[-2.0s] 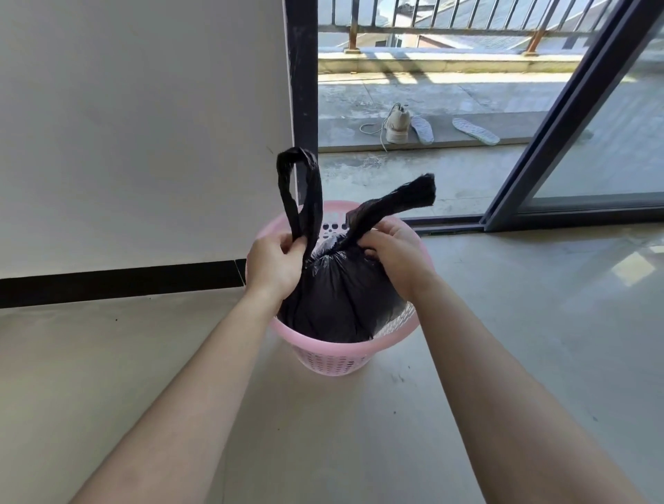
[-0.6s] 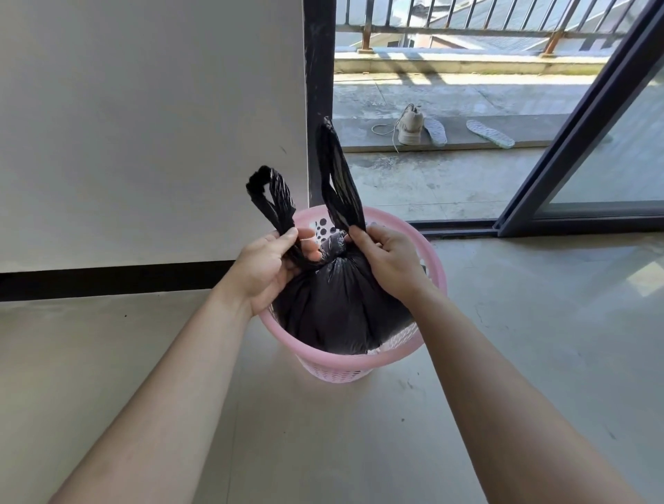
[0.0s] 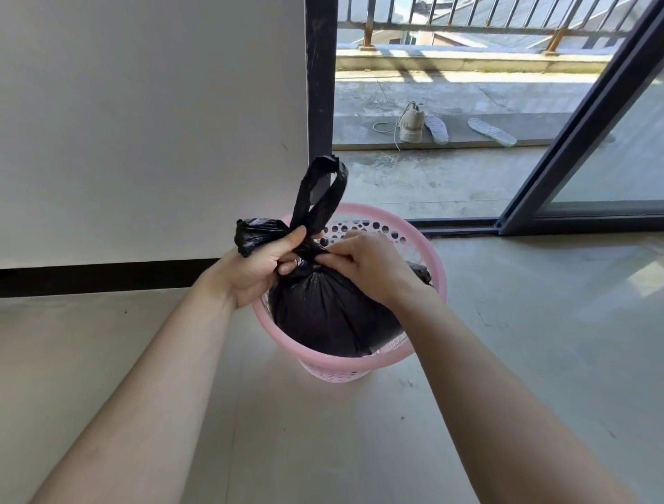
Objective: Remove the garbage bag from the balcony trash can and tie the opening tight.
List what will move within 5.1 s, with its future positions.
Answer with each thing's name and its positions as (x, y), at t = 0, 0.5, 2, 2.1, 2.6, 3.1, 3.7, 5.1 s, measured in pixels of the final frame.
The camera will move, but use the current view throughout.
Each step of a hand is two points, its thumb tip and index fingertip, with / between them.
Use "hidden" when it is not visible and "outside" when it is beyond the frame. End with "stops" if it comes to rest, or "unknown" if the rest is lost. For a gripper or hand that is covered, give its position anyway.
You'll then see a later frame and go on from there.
filled black garbage bag: (334, 304) (349, 309) (328, 302) (327, 302) (325, 306) (326, 301) (328, 300) (321, 300)
left hand: (307, 228)/(323, 244) (317, 233)/(348, 255) (306, 245)/(293, 238) (296, 244)/(289, 234) (305, 258)/(318, 240) (300, 249)/(297, 235) (311, 246)/(294, 231) (290, 257)/(296, 250)
right hand: (320, 258)/(330, 267) (396, 171)/(391, 187) (341, 269)/(339, 265) (339, 268)/(337, 269) (348, 273)/(346, 273) (337, 271)/(331, 267) (326, 238)/(319, 238) (333, 255)/(329, 246)

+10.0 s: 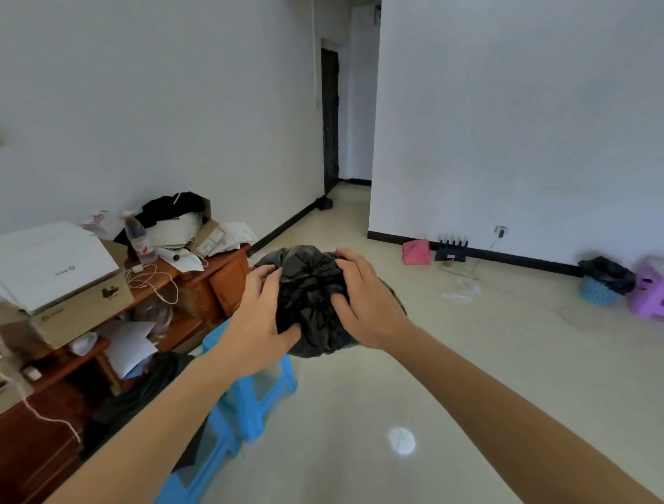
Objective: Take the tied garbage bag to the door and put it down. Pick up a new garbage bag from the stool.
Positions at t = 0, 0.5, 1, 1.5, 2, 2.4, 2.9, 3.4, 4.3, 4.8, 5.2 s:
filled black garbage bag: (311, 300) (330, 214) (334, 177) (326, 163) (332, 157) (321, 149) (322, 143) (323, 152) (321, 199) stops
left hand: (300, 321)/(288, 269) (317, 215)/(315, 207) (325, 175)/(322, 168) (324, 159)/(319, 152) (329, 152)/(328, 148) (319, 143)/(317, 142) (320, 138)/(320, 137) (321, 145)/(320, 147) (317, 193)/(317, 194) (319, 185)/(317, 186) (319, 143)/(316, 142)
right hand: (339, 292)/(334, 264) (334, 202)/(338, 184) (341, 173)/(342, 165) (328, 156)/(328, 151) (335, 151)/(334, 146) (323, 143)/(321, 140) (324, 142)/(325, 134) (326, 148)/(326, 147) (324, 195)/(324, 196) (325, 187)/(326, 187) (326, 143)/(328, 141)

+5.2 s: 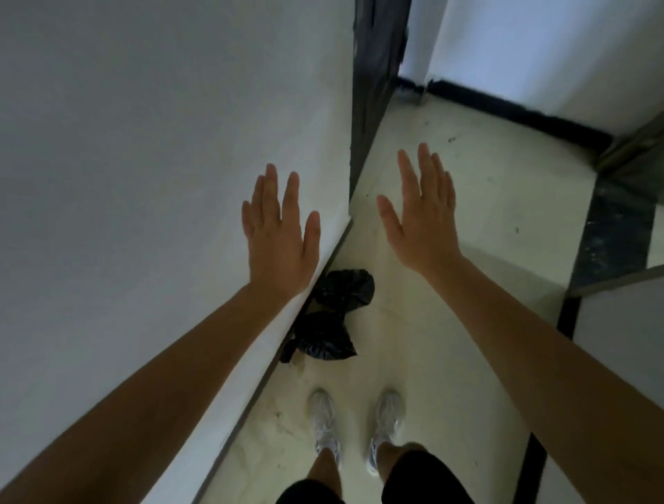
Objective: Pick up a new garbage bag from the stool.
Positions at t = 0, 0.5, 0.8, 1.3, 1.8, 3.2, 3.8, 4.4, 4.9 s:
left hand: (312, 212)/(290, 178) outside unknown
right hand: (384, 194)/(406, 152) outside unknown

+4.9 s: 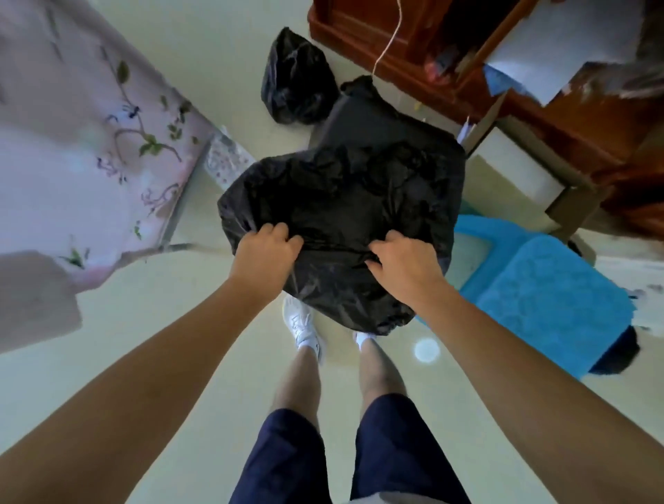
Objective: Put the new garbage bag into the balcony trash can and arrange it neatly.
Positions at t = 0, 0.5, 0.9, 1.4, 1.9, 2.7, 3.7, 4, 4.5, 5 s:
empty black garbage bag: (337, 234) (15, 360) outside outside outside outside outside outside outside outside
left hand: (275, 274)/(283, 256) outside outside outside outside outside unknown
right hand: (366, 260)/(373, 250) (150, 366)/(135, 355) outside outside outside unknown

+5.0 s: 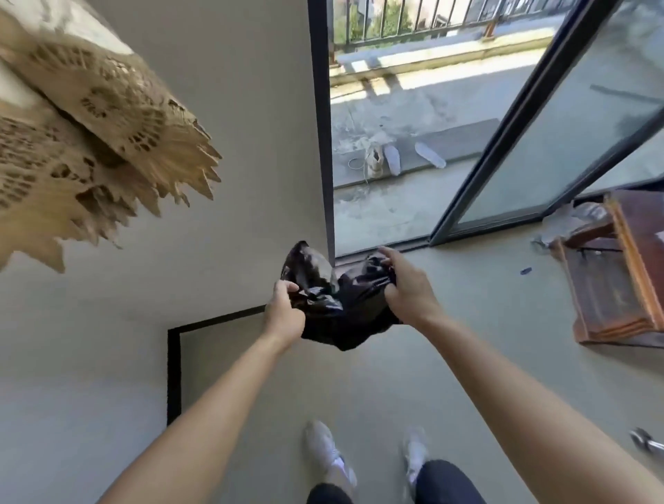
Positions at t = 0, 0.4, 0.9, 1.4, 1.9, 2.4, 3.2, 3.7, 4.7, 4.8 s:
empty black garbage bag: (340, 301) (336, 267) (358, 328) (348, 325) (341, 326) (340, 306) (346, 312) (338, 317) stops
left hand: (287, 319)/(296, 290) (316, 321)/(309, 309) (348, 347)/(335, 339) (333, 329)/(328, 313) (326, 309)/(323, 294) (316, 293)/(308, 284) (309, 297)/(314, 285) (315, 302)/(320, 295) stops
right hand: (398, 289)/(380, 251) (360, 305)/(369, 279) (387, 329)/(384, 319) (356, 321)/(349, 313) (341, 307)/(340, 308) (365, 295)/(368, 278) (381, 308)/(378, 295) (356, 315)/(355, 303) (372, 302)/(373, 297) (367, 304)/(369, 301)

